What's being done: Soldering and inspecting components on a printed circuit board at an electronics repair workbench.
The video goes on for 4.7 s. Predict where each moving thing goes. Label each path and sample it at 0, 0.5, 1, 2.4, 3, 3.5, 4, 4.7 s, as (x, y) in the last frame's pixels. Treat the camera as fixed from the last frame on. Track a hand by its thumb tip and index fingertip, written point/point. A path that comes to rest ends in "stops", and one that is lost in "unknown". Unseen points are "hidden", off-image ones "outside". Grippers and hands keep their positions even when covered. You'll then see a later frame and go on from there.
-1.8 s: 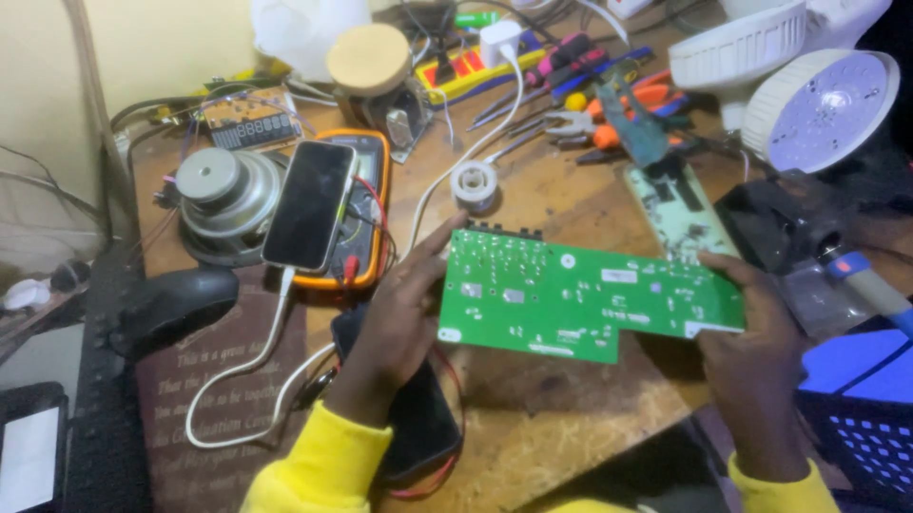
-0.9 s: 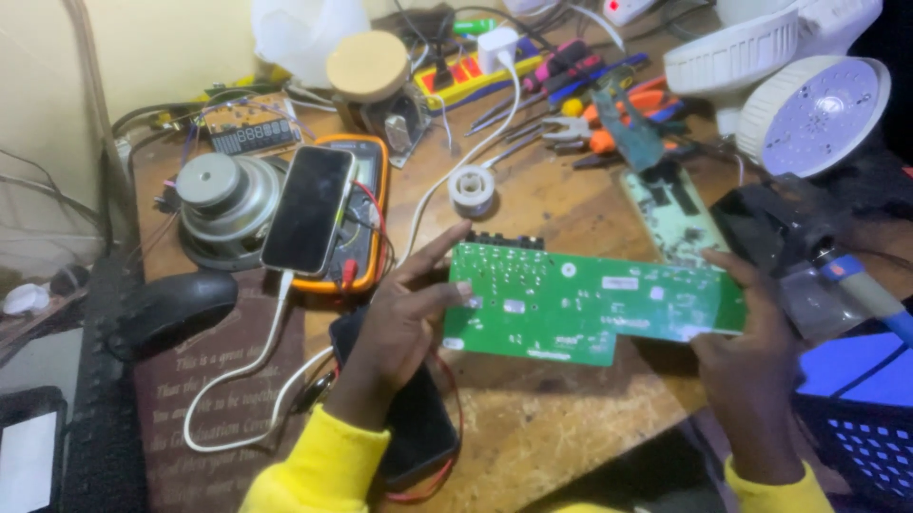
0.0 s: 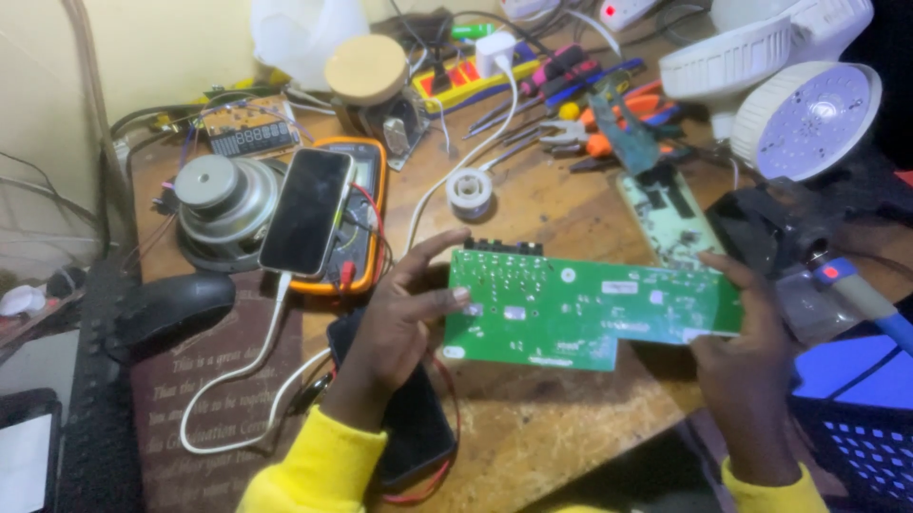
green circuit board: (585, 308) (584, 309) (582, 314) (585, 319) (589, 323) (592, 326) (581, 314) (592, 311)
left hand: (467, 299)/(466, 234) (465, 302)/(464, 238) (472, 300)/(462, 251) (478, 305)/(472, 257) (485, 312)/(488, 265) (482, 318)/(494, 276) (470, 304)/(468, 248) (517, 325)/(490, 257)
right hand: (706, 348)/(704, 260) (710, 351)/(706, 259) (711, 349)/(700, 262) (715, 347)/(698, 262) (721, 353)/(704, 262) (723, 359)/(709, 265) (683, 334)/(721, 257) (709, 334)/(724, 328)

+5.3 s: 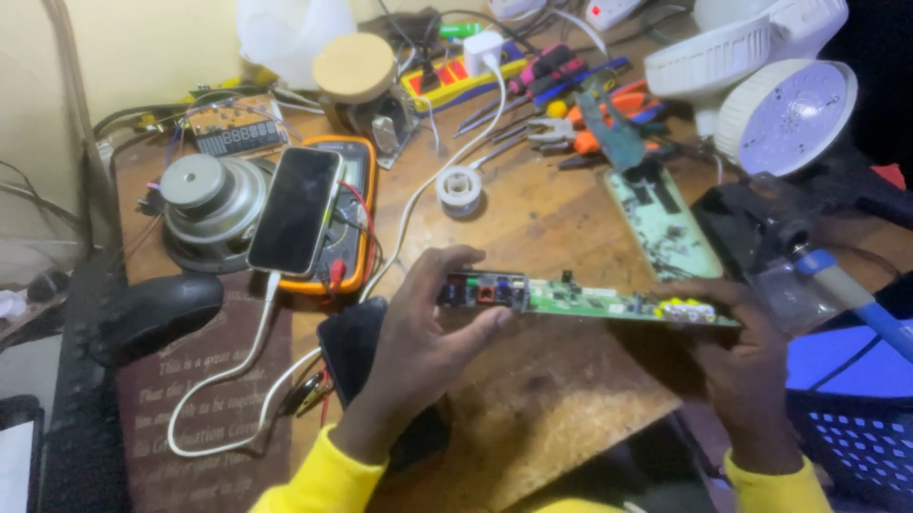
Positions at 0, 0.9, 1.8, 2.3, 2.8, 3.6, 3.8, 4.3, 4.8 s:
left hand: (503, 311)/(482, 263) (515, 314)/(496, 271) (520, 315)/(508, 303) (518, 315)/(505, 314) (515, 314)/(509, 323) (463, 337)/(465, 310) (467, 331)/(462, 313) (473, 327)/(472, 311) (452, 338)/(467, 293)
right hand: (684, 335)/(675, 293) (683, 333)/(674, 294) (660, 329)/(665, 308) (651, 333)/(654, 310) (649, 333)/(651, 307) (648, 327)/(651, 305) (654, 332)/(650, 303) (655, 324)/(655, 297) (703, 358)/(708, 296)

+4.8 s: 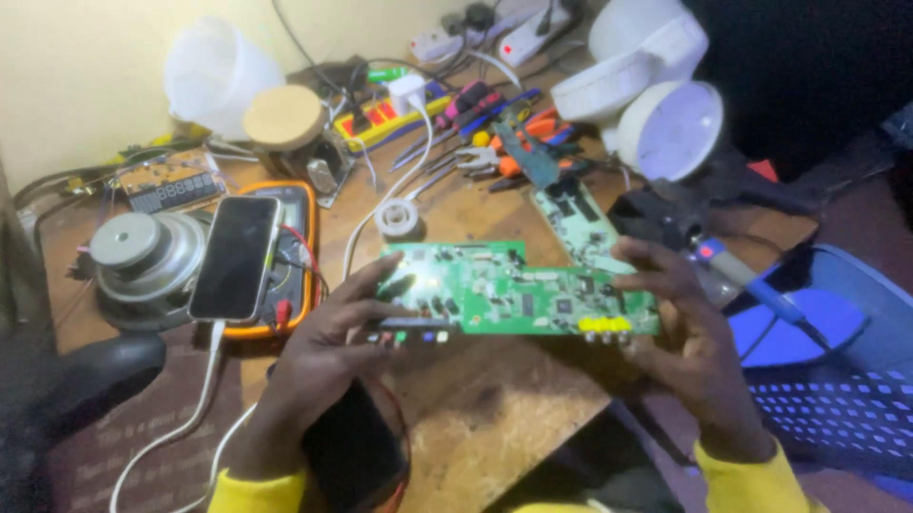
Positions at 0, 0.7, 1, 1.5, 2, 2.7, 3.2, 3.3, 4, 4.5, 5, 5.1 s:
green circuit board: (514, 295) (482, 224) (452, 254) (458, 267) (455, 275) (459, 286) (461, 280) stops
blue and grey soldering iron: (723, 264) (723, 264) (723, 264) (723, 264) (723, 264) (783, 273) (739, 284) (666, 296) (574, 292) (563, 299) (551, 302) (551, 302)
left hand: (401, 356)/(411, 311) (361, 290)/(329, 229) (380, 296)/(377, 265) (382, 293)/(380, 261) (384, 298)/(382, 270) (384, 296)/(386, 274) (389, 310)/(385, 285) (383, 303)/(385, 282) (385, 298)/(377, 267) (387, 296)/(396, 277) stops
right hand: (624, 341)/(620, 285) (602, 249)/(606, 207) (583, 226)/(569, 199) (616, 270)/(615, 230) (750, 276)/(751, 251) (824, 264)/(802, 271) (793, 299)/(740, 268) (693, 309)/(669, 285) (593, 281)/(580, 274) (573, 295)/(563, 285) (559, 297)/(554, 291) (558, 297)/(555, 292)

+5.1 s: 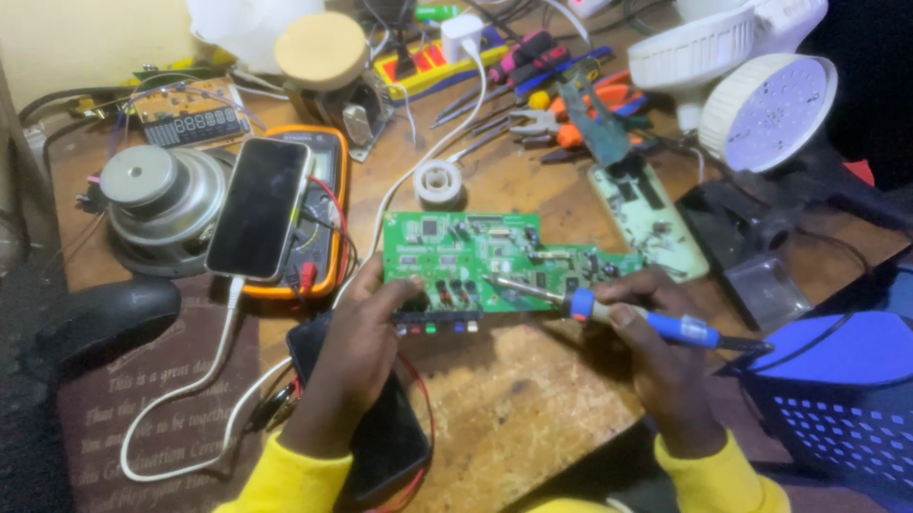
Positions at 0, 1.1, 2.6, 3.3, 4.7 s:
green circuit board: (501, 266) (488, 262) (485, 239) stops
blue and grey soldering iron: (601, 308) (626, 295) (447, 270) (526, 352) (529, 358)
orange-handled pliers: (562, 125) (562, 125) (562, 125) (559, 114) (581, 124)
left hand: (418, 276)/(432, 256) (409, 278)/(418, 257) (478, 281)/(500, 304) (545, 367)/(550, 374) (550, 379)/(556, 371)
right hand: (615, 306)/(609, 298) (644, 299)/(633, 282) (649, 466)/(617, 449) (569, 103)/(551, 85) (610, 142)/(583, 98)

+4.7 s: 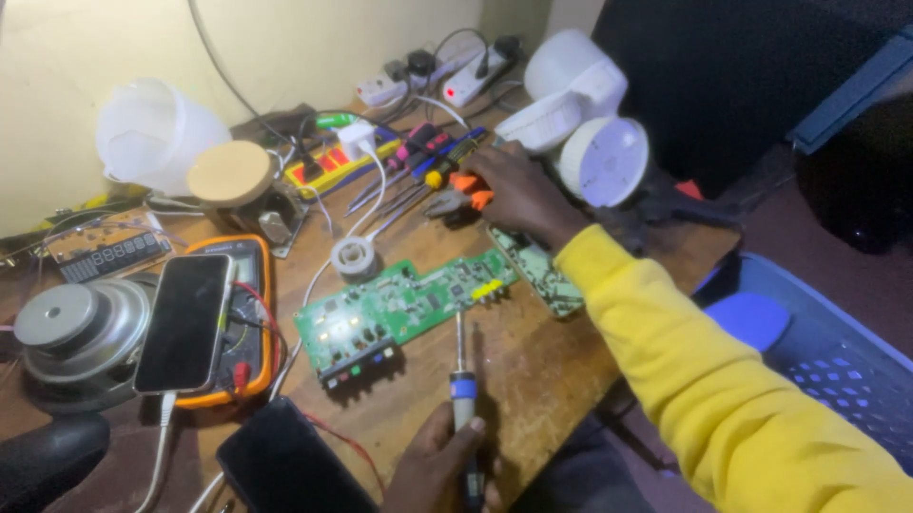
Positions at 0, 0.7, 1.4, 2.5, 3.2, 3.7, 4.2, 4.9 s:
red and black screwdriver: (409, 161) (409, 161) (409, 161) (409, 147) (424, 137) (554, 199) (554, 263) (550, 252)
orange-handled pliers: (469, 195) (459, 177) (449, 184) stops
teal wire stripper: hidden (498, 146) (497, 220) stops
left hand: (483, 419)/(489, 411) (485, 419)/(489, 419) (481, 414)/(485, 419) (490, 426)/(498, 419) (493, 426)/(497, 420) (486, 425)/(488, 433) (489, 429)/(488, 442) (486, 426)/(490, 430)
right hand: (493, 206)/(463, 177) (494, 186)/(469, 161) (513, 301)/(491, 299) (438, 142)/(425, 133) (451, 130)/(431, 108) (576, 159)/(583, 145) (575, 247)/(585, 202) (547, 250)/(567, 184)

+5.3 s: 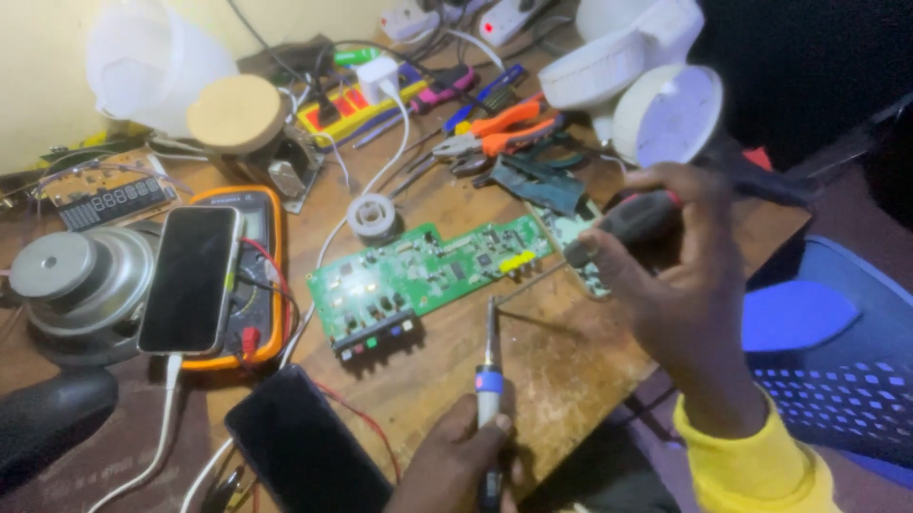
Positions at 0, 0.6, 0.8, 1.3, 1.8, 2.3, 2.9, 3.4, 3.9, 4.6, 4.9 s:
green circuit board: (425, 275) (425, 275) (425, 275) (425, 275) (425, 275) (425, 275) (414, 283) (462, 333) (457, 326) (450, 317) (439, 325)
blue and grey soldering iron: (489, 400) (494, 399) (492, 398) (481, 393) (475, 372) (548, 324) (560, 317) (609, 306) (575, 307) (605, 297) (641, 306)
red and black screwdriver: (599, 239) (547, 130) (472, 116) (443, 120) stops
left hand: (508, 416)/(514, 415) (516, 419)/(515, 417) (514, 419)/(510, 415) (503, 406)/(504, 413) (485, 391)/(500, 365) (457, 417)/(458, 369) (377, 360)/(361, 329) (353, 348)/(352, 333) (414, 361)/(387, 319) (451, 413)/(434, 328) (430, 422)/(425, 332)
right hand: (590, 234)/(636, 187) (577, 131)/(592, 111) (506, 102)/(518, 65) (556, 240)/(546, 225) (499, 439)/(490, 352) (541, 339)/(538, 330) (554, 329)/(553, 322) (580, 309)/(572, 295) (578, 322)/(555, 284) (620, 322)/(611, 291) (673, 315)/(656, 310)

